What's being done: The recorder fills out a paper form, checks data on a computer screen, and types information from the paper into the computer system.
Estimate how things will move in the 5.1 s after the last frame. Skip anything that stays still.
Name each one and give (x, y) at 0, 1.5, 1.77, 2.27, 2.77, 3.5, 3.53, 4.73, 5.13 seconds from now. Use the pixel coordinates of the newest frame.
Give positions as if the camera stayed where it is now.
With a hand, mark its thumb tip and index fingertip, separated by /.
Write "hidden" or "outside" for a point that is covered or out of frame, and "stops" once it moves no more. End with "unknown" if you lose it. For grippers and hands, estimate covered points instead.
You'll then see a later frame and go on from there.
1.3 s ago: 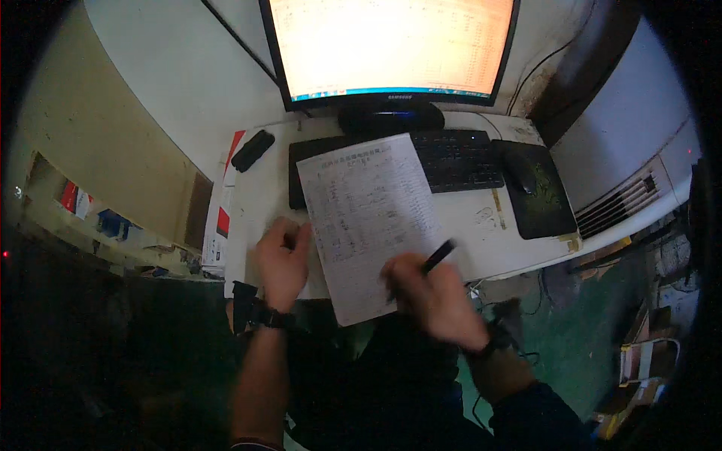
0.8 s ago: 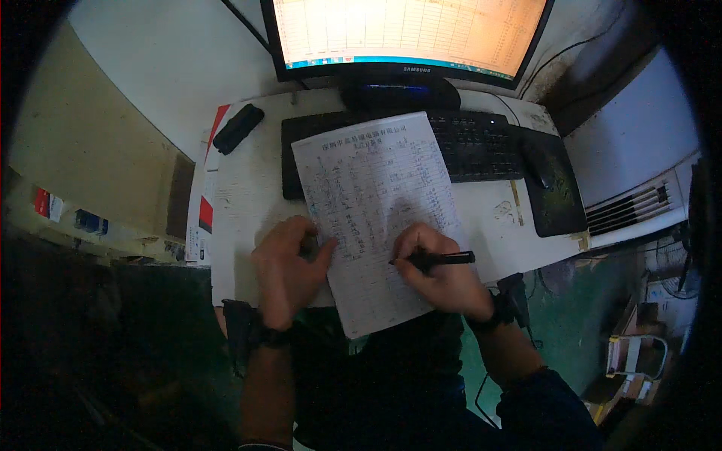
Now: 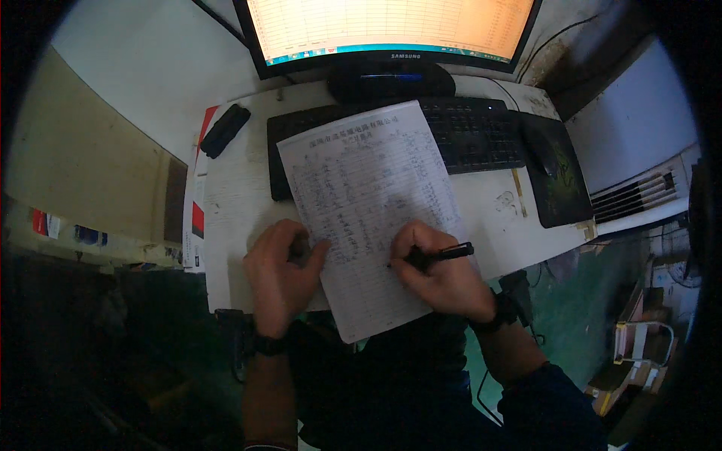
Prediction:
white paper form: (370, 216) (369, 221) (372, 218) (377, 214) (295, 207) (290, 207) (283, 212) stops
black pen: (432, 256) (387, 247) (419, 234) (501, 237) stops
left hand: (322, 246)/(303, 240) (327, 247)/(308, 241) (324, 240)/(303, 224) (309, 212)/(286, 193) (227, 208)/(218, 206) (238, 239)/(225, 224) (244, 245)/(229, 229) (478, 192)/(466, 156) (478, 194)/(469, 162)
right hand: (398, 267)/(402, 262) (359, 256)/(364, 248) (380, 244)/(388, 231) (523, 178)/(537, 163) (521, 163)/(532, 136) (522, 167)/(529, 141) (521, 168)/(528, 141) (495, 169)/(508, 144) (496, 177)/(503, 152)

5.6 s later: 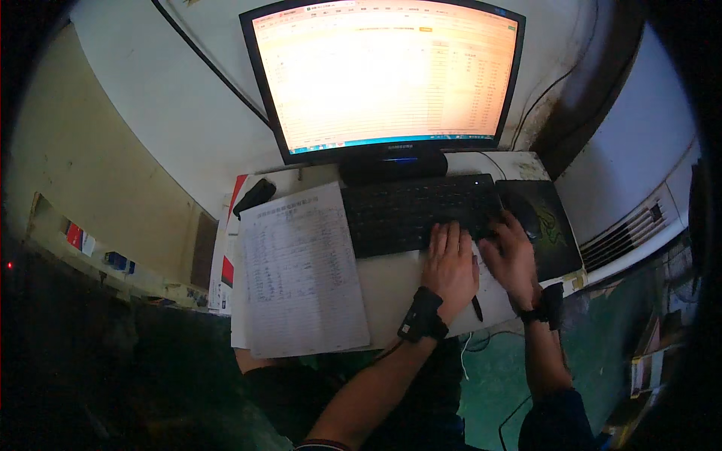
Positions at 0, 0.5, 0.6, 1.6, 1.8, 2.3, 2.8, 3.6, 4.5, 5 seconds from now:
right hand: (487, 242)/(494, 224) (484, 223)/(492, 205) (477, 217)/(487, 201) (480, 238)/(485, 216) (485, 236)/(489, 214) (492, 233)/(499, 211) (490, 238)/(495, 220) (480, 236)/(488, 216) (478, 226)/(487, 206) (479, 225)/(487, 206)

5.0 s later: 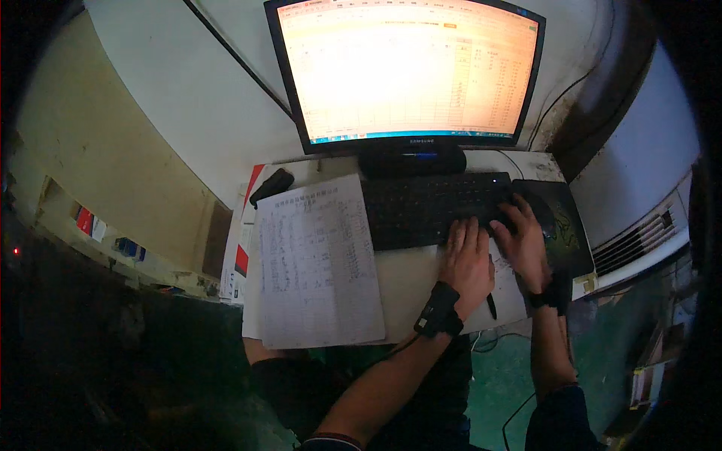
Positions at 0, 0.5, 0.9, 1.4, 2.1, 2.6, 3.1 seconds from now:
right hand: (496, 224)/(505, 205) (508, 232)/(518, 209) (501, 239)/(506, 218) (499, 227)/(507, 210) (508, 226)/(517, 205) (498, 226)/(504, 206) (510, 230)/(515, 216)

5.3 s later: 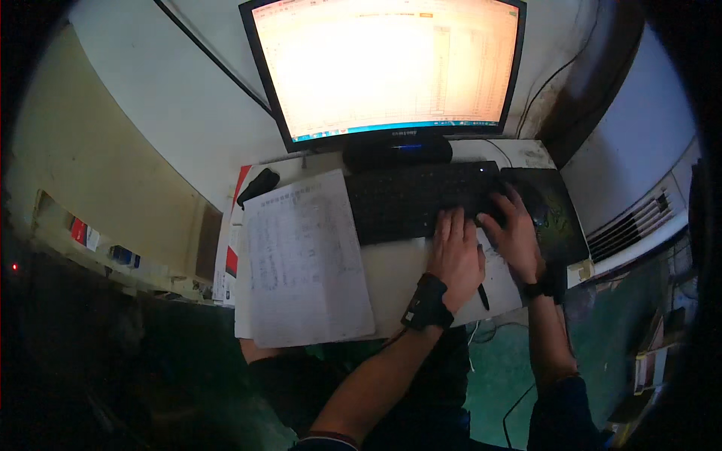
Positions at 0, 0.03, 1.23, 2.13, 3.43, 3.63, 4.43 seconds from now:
white paper form: (305, 260) (305, 260) (305, 260) (305, 260) (307, 257) (300, 261) (346, 268)
left hand: (476, 247)/(468, 220) (476, 248)/(469, 220) (478, 248)/(469, 217) (477, 249)/(468, 221) (295, 288)/(270, 257) (255, 267)/(235, 247) (296, 263)/(284, 247)
right hand: (486, 216)/(495, 196) (485, 215)/(494, 196) (490, 225)/(499, 209) (488, 230)/(496, 210) (517, 214)/(526, 186) stops

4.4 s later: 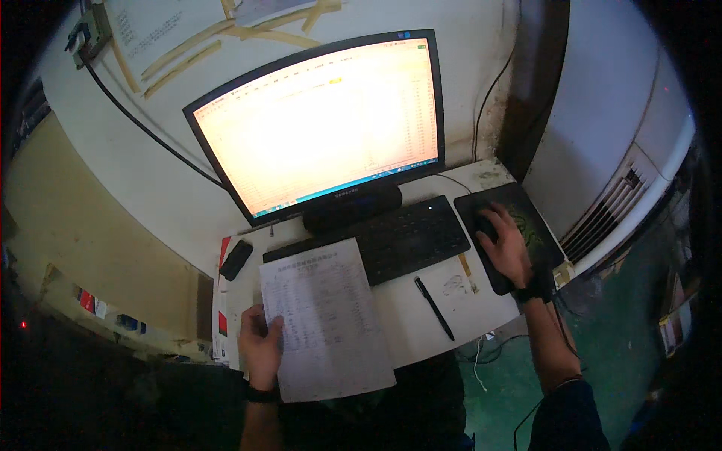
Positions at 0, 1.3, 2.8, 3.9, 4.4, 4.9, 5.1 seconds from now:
left hand: (278, 321)/(265, 308) (350, 308)/(351, 279) (358, 311)/(354, 285) (356, 313)/(356, 287) stops

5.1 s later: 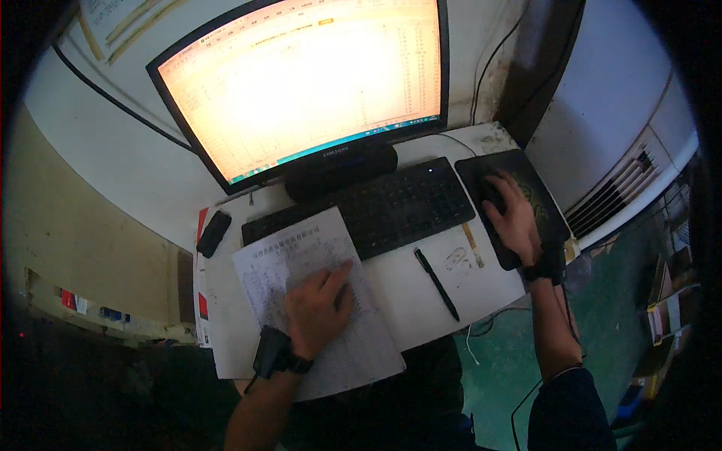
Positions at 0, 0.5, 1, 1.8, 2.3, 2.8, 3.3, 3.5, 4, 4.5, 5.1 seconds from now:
left hand: (346, 289)/(350, 264) (342, 290)/(349, 267) (345, 302)/(351, 272) (351, 304)/(354, 277) (352, 302)/(353, 279) (351, 306)/(355, 279) (351, 306)/(354, 280) (350, 307)/(354, 280) (351, 305)/(355, 285) stops

